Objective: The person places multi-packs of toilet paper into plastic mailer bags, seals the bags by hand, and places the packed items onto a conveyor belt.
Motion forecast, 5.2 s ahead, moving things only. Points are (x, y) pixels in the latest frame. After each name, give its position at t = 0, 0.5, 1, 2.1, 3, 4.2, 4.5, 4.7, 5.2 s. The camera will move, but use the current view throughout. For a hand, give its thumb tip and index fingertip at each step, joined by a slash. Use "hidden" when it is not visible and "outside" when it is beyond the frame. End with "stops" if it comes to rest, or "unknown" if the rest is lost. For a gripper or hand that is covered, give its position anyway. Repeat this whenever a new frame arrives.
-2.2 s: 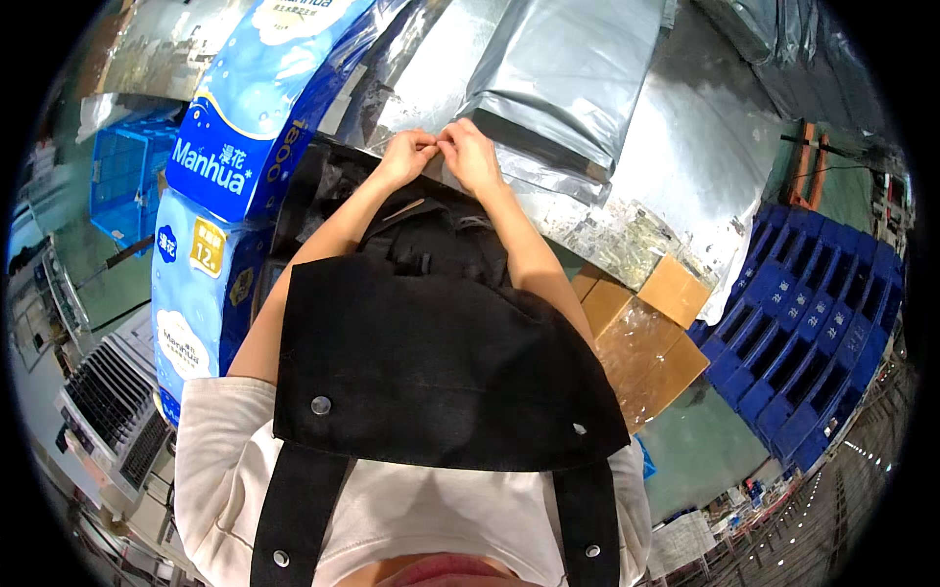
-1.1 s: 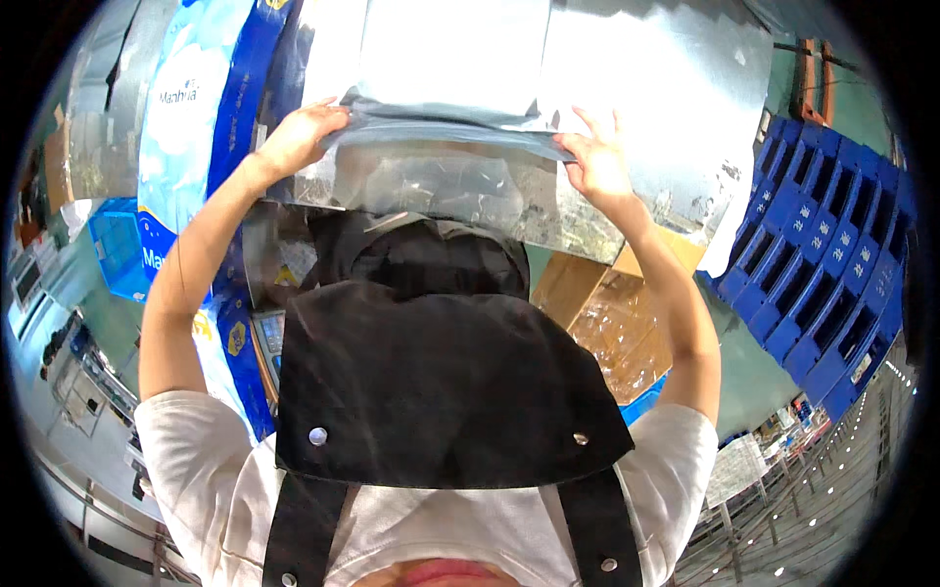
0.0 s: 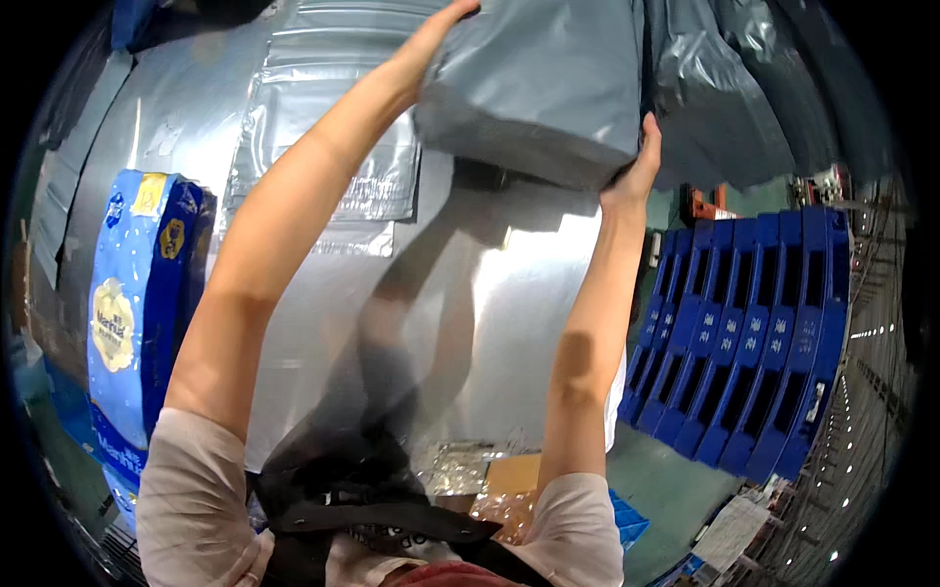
grey plastic mailer bag: (536, 81) outside outside hidden hidden hidden hidden hidden hidden
blue Manhua toilet paper pack: (139, 316) (161, 280) (246, 246) (275, 433) (275, 433) (275, 433) hidden hidden hidden
grey plastic mailer bag: hidden hidden hidden hidden (237, 199) (274, 451) (276, 490) (269, 474) (290, 468)
left hand: (472, 12)/(488, 34) (125, 233)/(123, 217) (166, 339)/(169, 322) (174, 474)/(177, 457) (222, 216)/(228, 204) (242, 491)/(237, 475) (264, 523)/(267, 497) (255, 494)/(250, 476) (244, 488)/(249, 484)
right hand: (643, 123)/(615, 110) (355, 404)/(351, 392) (256, 326)/(256, 313) (379, 481)/(373, 471) (236, 226)/(266, 224) (370, 502)/(369, 494) (324, 525)/(330, 507) (347, 499)/(351, 496) (270, 515)/(268, 505)

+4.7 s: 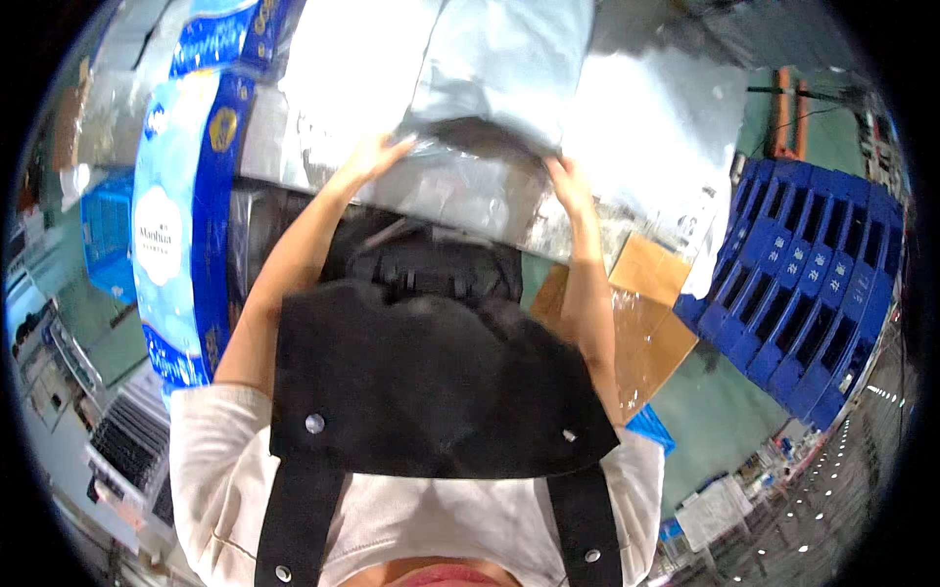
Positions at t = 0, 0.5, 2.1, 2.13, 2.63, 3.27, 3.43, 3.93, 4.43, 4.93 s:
grey plastic mailer bag: (496, 73) (494, 103) (505, 67) (508, 65) (523, 10) hidden outside hidden hidden hidden
blue Manhua toilet paper pack: hidden hidden (170, 239) (170, 239) (170, 239) (170, 239) (170, 239) (209, 184) (196, 189) (226, 95)
left hand: (422, 142)/(409, 139) (387, 162)/(389, 166) (383, 103)/(396, 94) (387, 95)/(399, 88) (445, 11)/(456, 30) unknown
right hand: (540, 152)/(538, 160) (427, 172)/(432, 157) (590, 151)/(586, 142) (591, 143)/(587, 135) (591, 58)/(595, 66) unknown

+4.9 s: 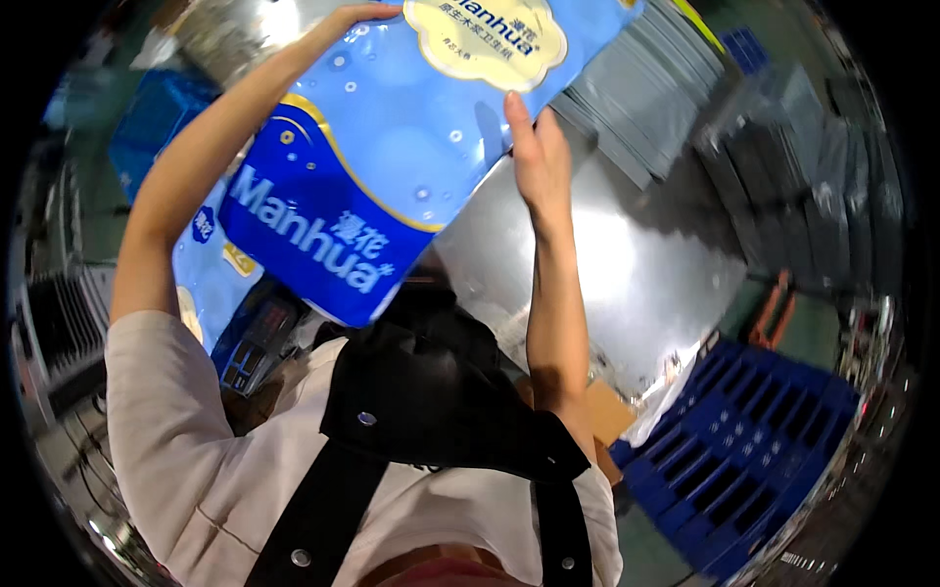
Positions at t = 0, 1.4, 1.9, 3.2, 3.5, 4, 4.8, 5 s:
blue Manhua toilet paper pack: (426, 103) (582, 175) (582, 175) (582, 175) (582, 175) hidden hidden hidden
grey plastic mailer bag: hidden (657, 89) (639, 86) (540, 168) (519, 194) (520, 220) (511, 249) (500, 241)
left hand: (397, 19)/(415, 40) (586, 91)/(595, 84) (574, 97)/(587, 95) (431, 176)/(437, 185) (410, 214)/(418, 217) (401, 234)/(400, 222) (437, 224)/(430, 217) (423, 225)/(418, 225)
right hand: (505, 103)/(513, 114) (634, 104)/(636, 107) (650, 129)/(653, 125) (547, 278)/(547, 279) (487, 326)/(489, 333) (483, 234)/(480, 226) (461, 267)/(465, 263) (489, 365)/(492, 356)

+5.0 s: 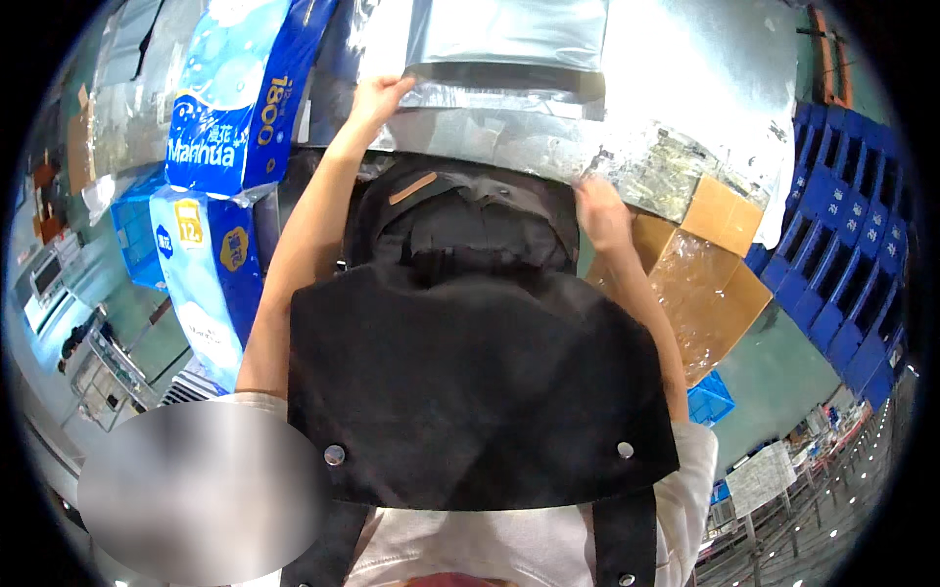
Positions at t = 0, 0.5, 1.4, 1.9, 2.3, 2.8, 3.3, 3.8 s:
grey plastic mailer bag: (504, 41) (534, 17) outside hidden hidden hidden hidden hidden
blue Manhua toilet paper pack: (247, 73) (247, 73) (247, 73) (247, 73) (247, 73) (247, 73) outside outside
left hand: (412, 82)/(409, 89) (420, 61)/(460, 37) outside unknown
right hand: (583, 197)/(580, 185) (616, 82)/(582, 57) outside unknown

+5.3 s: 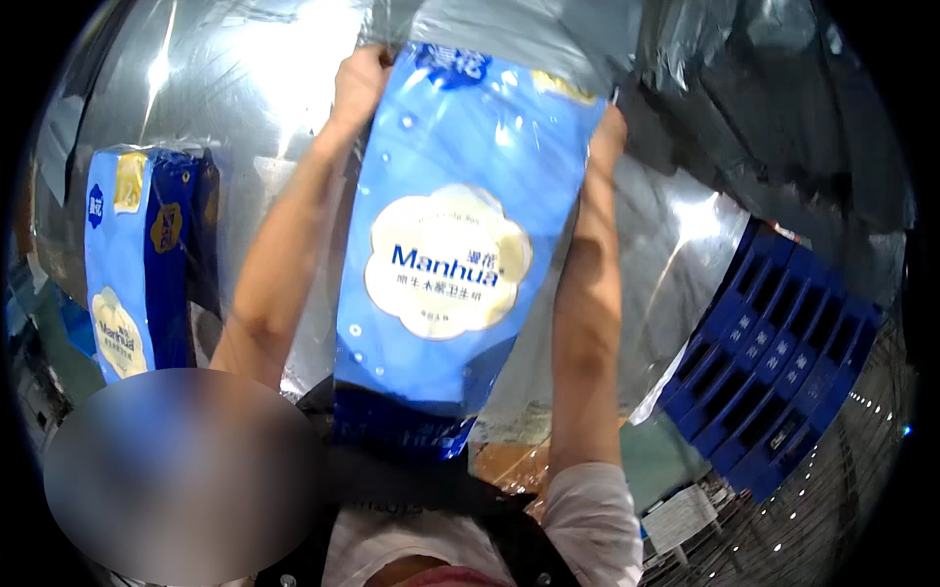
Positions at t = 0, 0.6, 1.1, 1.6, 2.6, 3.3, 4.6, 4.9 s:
grey plastic mailer bag: (507, 37) (445, 254) (445, 287) (437, 323) (419, 334) (427, 252) hidden hidden
blue Manhua toilet paper pack: (139, 286) (139, 286) (139, 286) (139, 286) (139, 286) (139, 286) (165, 219) (234, 192)
left hand: (388, 61)/(386, 54) (366, 395)/(364, 376) (337, 376)/(330, 380) (346, 376)/(338, 378) (319, 381)/(339, 379) (364, 264)/(382, 251) (97, 240)/(96, 225) (149, 310)/(162, 315)
right hand: (591, 110)/(585, 115) (440, 420)/(435, 403) (489, 390)/(503, 400) (394, 381)/(396, 373) (496, 411)/(491, 402) (532, 314)/(534, 288) (475, 345)/(473, 329) (319, 341)/(323, 317)

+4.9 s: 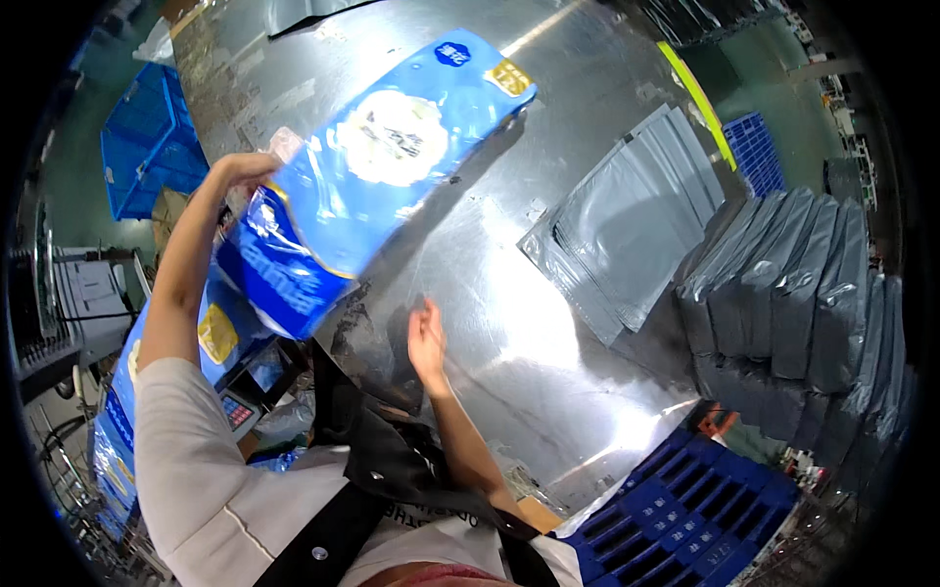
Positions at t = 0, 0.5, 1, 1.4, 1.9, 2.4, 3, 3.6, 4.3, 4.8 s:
blue Manhua toilet paper pack: (374, 169) (508, 217) (545, 315) (514, 337) (537, 433) (498, 436) (498, 436) (498, 436) (498, 436) hidden
grey plastic mailer bag: hidden hidden hidden hidden hidden hidden (657, 262) (656, 255) (519, 405) (511, 431)
left hand: (287, 172)/(284, 189) (480, 200)/(486, 211) (506, 320)/(505, 317) (412, 403)/(408, 395) (408, 497)/(393, 503) (339, 444)/(351, 440) (571, 279)/(572, 276) (618, 289)/(619, 284) (386, 441)/(387, 436) (389, 456)/(384, 447)
right hand: (418, 316)/(430, 303) (560, 313)/(544, 289) (577, 414)/(568, 395) (453, 442)/(457, 440) (468, 559)/(460, 557) (447, 523)/(444, 518) (643, 329)/(645, 330) (669, 337)/(687, 325) (482, 472)/(491, 459) (491, 500)/(493, 502)

